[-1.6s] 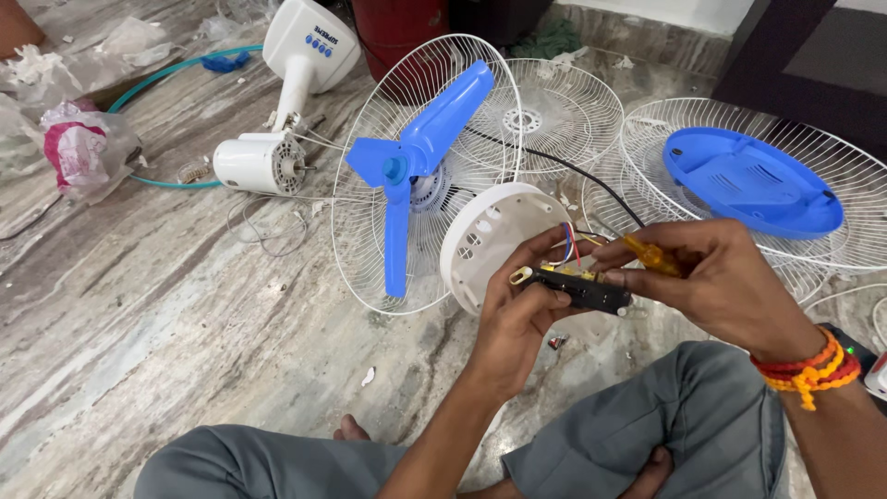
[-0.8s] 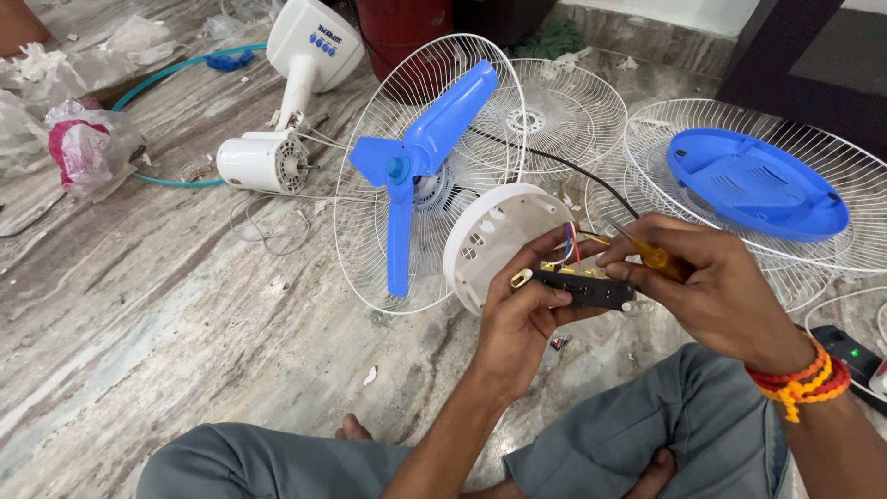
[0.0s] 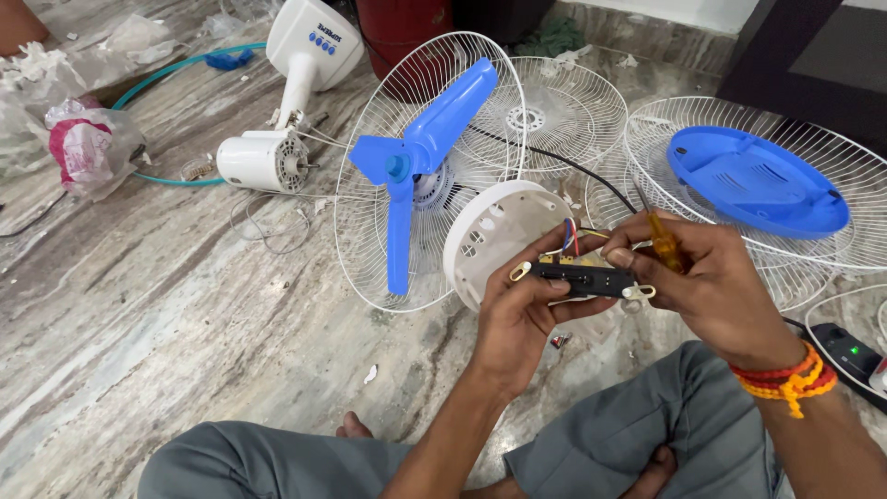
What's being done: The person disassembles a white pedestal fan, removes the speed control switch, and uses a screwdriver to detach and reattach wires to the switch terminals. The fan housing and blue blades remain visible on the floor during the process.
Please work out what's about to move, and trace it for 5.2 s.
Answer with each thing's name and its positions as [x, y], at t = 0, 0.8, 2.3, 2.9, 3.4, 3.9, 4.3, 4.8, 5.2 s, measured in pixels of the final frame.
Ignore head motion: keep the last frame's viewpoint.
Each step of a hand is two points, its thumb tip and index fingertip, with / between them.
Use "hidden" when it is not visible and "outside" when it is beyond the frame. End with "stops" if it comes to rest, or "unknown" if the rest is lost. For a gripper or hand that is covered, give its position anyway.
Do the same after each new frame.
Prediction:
yellow-handled screwdriver: [661, 238] [647, 240] [685, 225] [655, 246] [635, 254] [654, 264] [629, 234] [632, 236] [644, 238]
right hand: [622, 261]/[610, 258] [619, 273]/[596, 257] [654, 249]/[648, 230] [635, 271]/[615, 267] [625, 282]/[617, 263] [642, 286]/[622, 267] [623, 256]/[628, 277] [631, 261]/[625, 279] [638, 262]/[626, 272]

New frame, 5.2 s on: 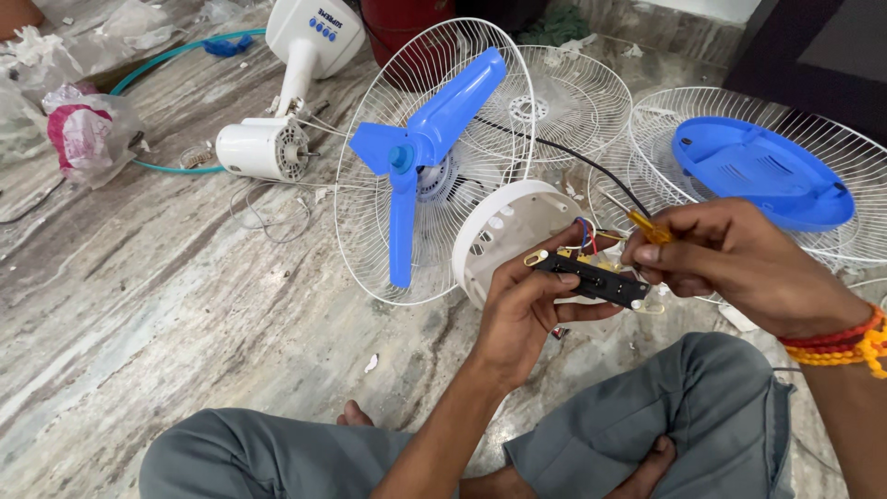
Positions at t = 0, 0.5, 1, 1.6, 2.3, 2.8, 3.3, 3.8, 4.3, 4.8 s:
black speed control switch: [593, 280] [593, 280] [592, 280] [590, 280] [591, 280] [595, 281] [586, 282] [556, 278] [579, 312] [579, 317]
yellow-handled screwdriver: [650, 229] [634, 235] [654, 252] [659, 259] [647, 247] [643, 244] [641, 247] [617, 260] [638, 277] [648, 308]
white fan with blue blades: [446, 177] [445, 178] [445, 179] [444, 179] [446, 181] [447, 180] [445, 182] [438, 181] [449, 191] [453, 196]
left hand: [567, 278]/[586, 225] [568, 279]/[585, 227] [564, 275]/[586, 227] [563, 273]/[585, 230] [567, 274]/[586, 231] [563, 278]/[585, 231] [557, 275]/[583, 236] [538, 268]/[564, 257] [566, 320]/[567, 301] [604, 377]/[556, 347]
right hand: [644, 253]/[631, 263] [629, 263]/[628, 266] [641, 278]/[627, 258] [647, 282]/[626, 261] [637, 274]/[623, 259] [640, 272]/[621, 258] [630, 275]/[617, 260] [603, 284]/[590, 269] [628, 306]/[609, 290] [627, 324]/[615, 310]

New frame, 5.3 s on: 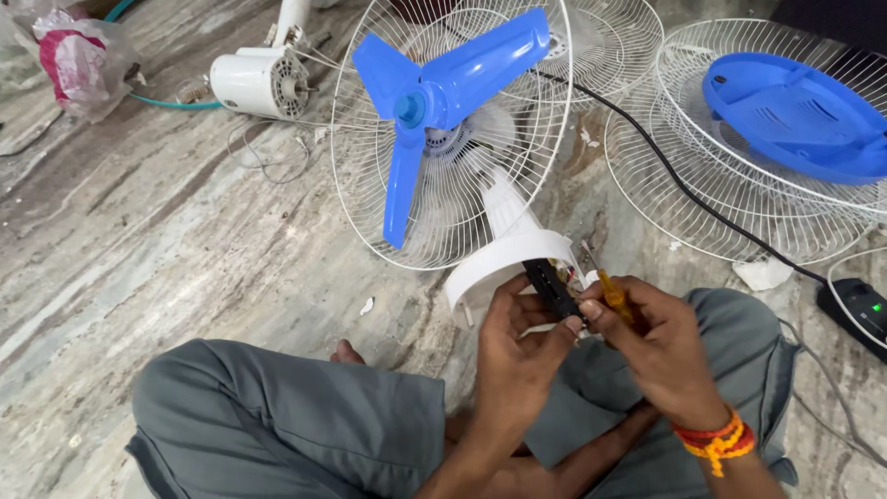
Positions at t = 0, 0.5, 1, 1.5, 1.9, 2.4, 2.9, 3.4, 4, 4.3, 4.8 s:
black speed control switch: [554, 291] [481, 264] [464, 230] [460, 229] [458, 244] [464, 252] [464, 239] [468, 254] [479, 270] [478, 268] [474, 265]
yellow-handled screwdriver: [611, 291] [534, 263] [502, 222] [496, 224] [494, 236] [500, 241] [501, 242] [499, 251] stops
white fan with blue blades: [459, 146] [441, 125] [443, 102] stops
left hand: [579, 317]/[548, 274] [433, 232]/[455, 231] [442, 216]/[440, 209] [441, 208]/[444, 211] [462, 226]/[451, 217] [446, 236]/[429, 222] [478, 255]/[477, 240] [473, 264]/[474, 256] [467, 260]/[470, 252] [467, 249]/[460, 244] [482, 266]/[478, 257]
right hand: [593, 310]/[587, 301] [518, 280]/[516, 279] [488, 231]/[487, 234] [484, 237]/[480, 238] [483, 247]/[480, 248] [488, 251]/[486, 257] [491, 252]/[485, 261] [491, 264]/[486, 272] stops

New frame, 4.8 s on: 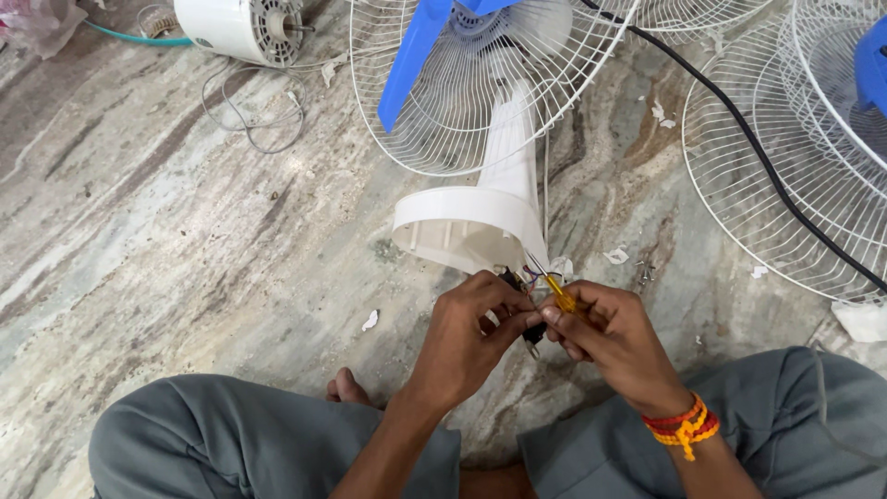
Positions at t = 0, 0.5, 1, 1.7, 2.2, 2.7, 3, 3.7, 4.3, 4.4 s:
black speed control switch: [524, 310] [528, 325] [524, 311] [504, 316] [469, 310] [480, 316] [476, 313] [482, 312] [503, 321] [504, 321]
yellow-handled screwdriver: [560, 294] [554, 300] [560, 295] [540, 314] [549, 318] [623, 277] [681, 265] [617, 294] [638, 336] [638, 336]
left hand: [536, 319]/[531, 304] [523, 315]/[528, 306] [502, 288]/[505, 288] [510, 279]/[515, 300] [468, 270]/[476, 278] [463, 268]/[485, 279] [461, 268]/[480, 281] [457, 274]/[488, 282] [482, 285]/[501, 302] [483, 284]/[500, 302]
right hand: [552, 309]/[543, 316] [544, 319]/[536, 314] [543, 309]/[537, 310] [525, 329]/[515, 328] [536, 333]/[540, 336] [605, 293]/[599, 295] [657, 269]/[640, 270] [612, 292]/[624, 286] [519, 298]/[510, 287] [516, 303]/[511, 293]

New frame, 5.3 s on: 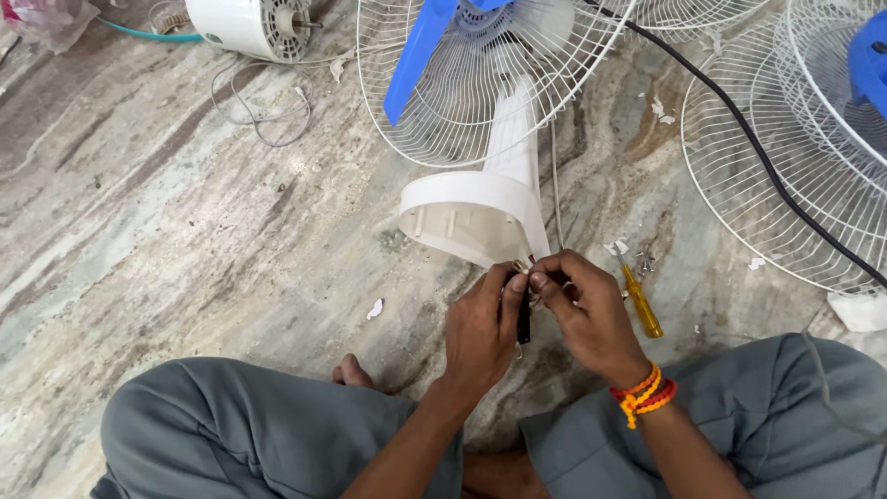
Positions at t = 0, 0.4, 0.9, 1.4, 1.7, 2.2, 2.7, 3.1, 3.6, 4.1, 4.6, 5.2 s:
black speed control switch: [524, 312] [525, 310] [524, 310] [524, 309] [523, 310] [521, 309] [528, 314] [535, 320] [525, 330] [535, 323] stops
left hand: [519, 275]/[518, 276] [518, 271]/[519, 275] [516, 270]/[520, 275] [514, 268]/[521, 278] [512, 268]/[519, 279] [508, 268]/[516, 281] [512, 276]/[514, 272] [528, 288]/[528, 283] [521, 299]/[518, 293] [520, 292]/[531, 290] [519, 294]/[526, 294] [516, 287]/[522, 284]
right hand: [535, 276]/[533, 278] [540, 273]/[534, 276] [543, 284]/[541, 271] [546, 281]/[543, 270] [543, 277]/[544, 272] [543, 276]/[542, 271] [537, 283]/[534, 276] [541, 285]/[536, 274] [536, 295]/[524, 285] stops

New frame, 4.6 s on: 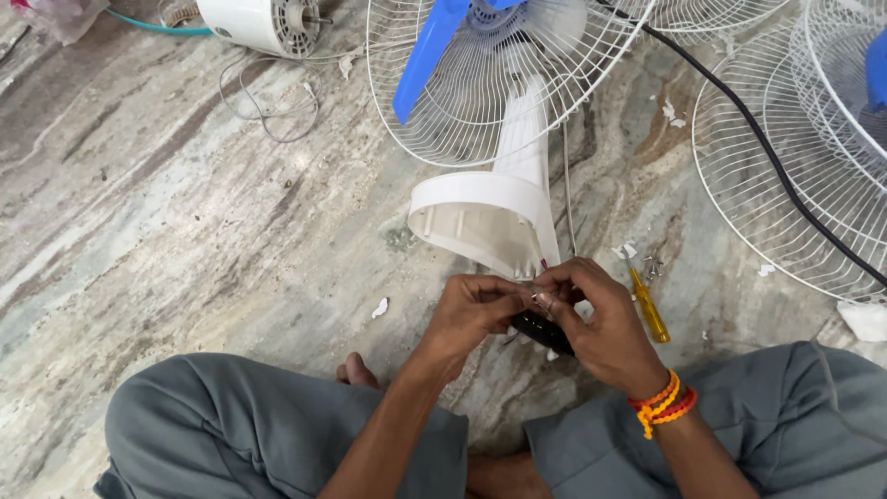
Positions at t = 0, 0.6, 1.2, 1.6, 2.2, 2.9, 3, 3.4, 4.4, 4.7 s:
left hand: [525, 297]/[533, 297] [523, 290]/[529, 287] [528, 302]/[528, 298] [529, 296]/[529, 294] [532, 308]/[536, 307] [525, 302]/[538, 306] [523, 297]/[536, 302] [527, 297]/[541, 303] [520, 298]/[524, 293] [534, 316]/[535, 302]

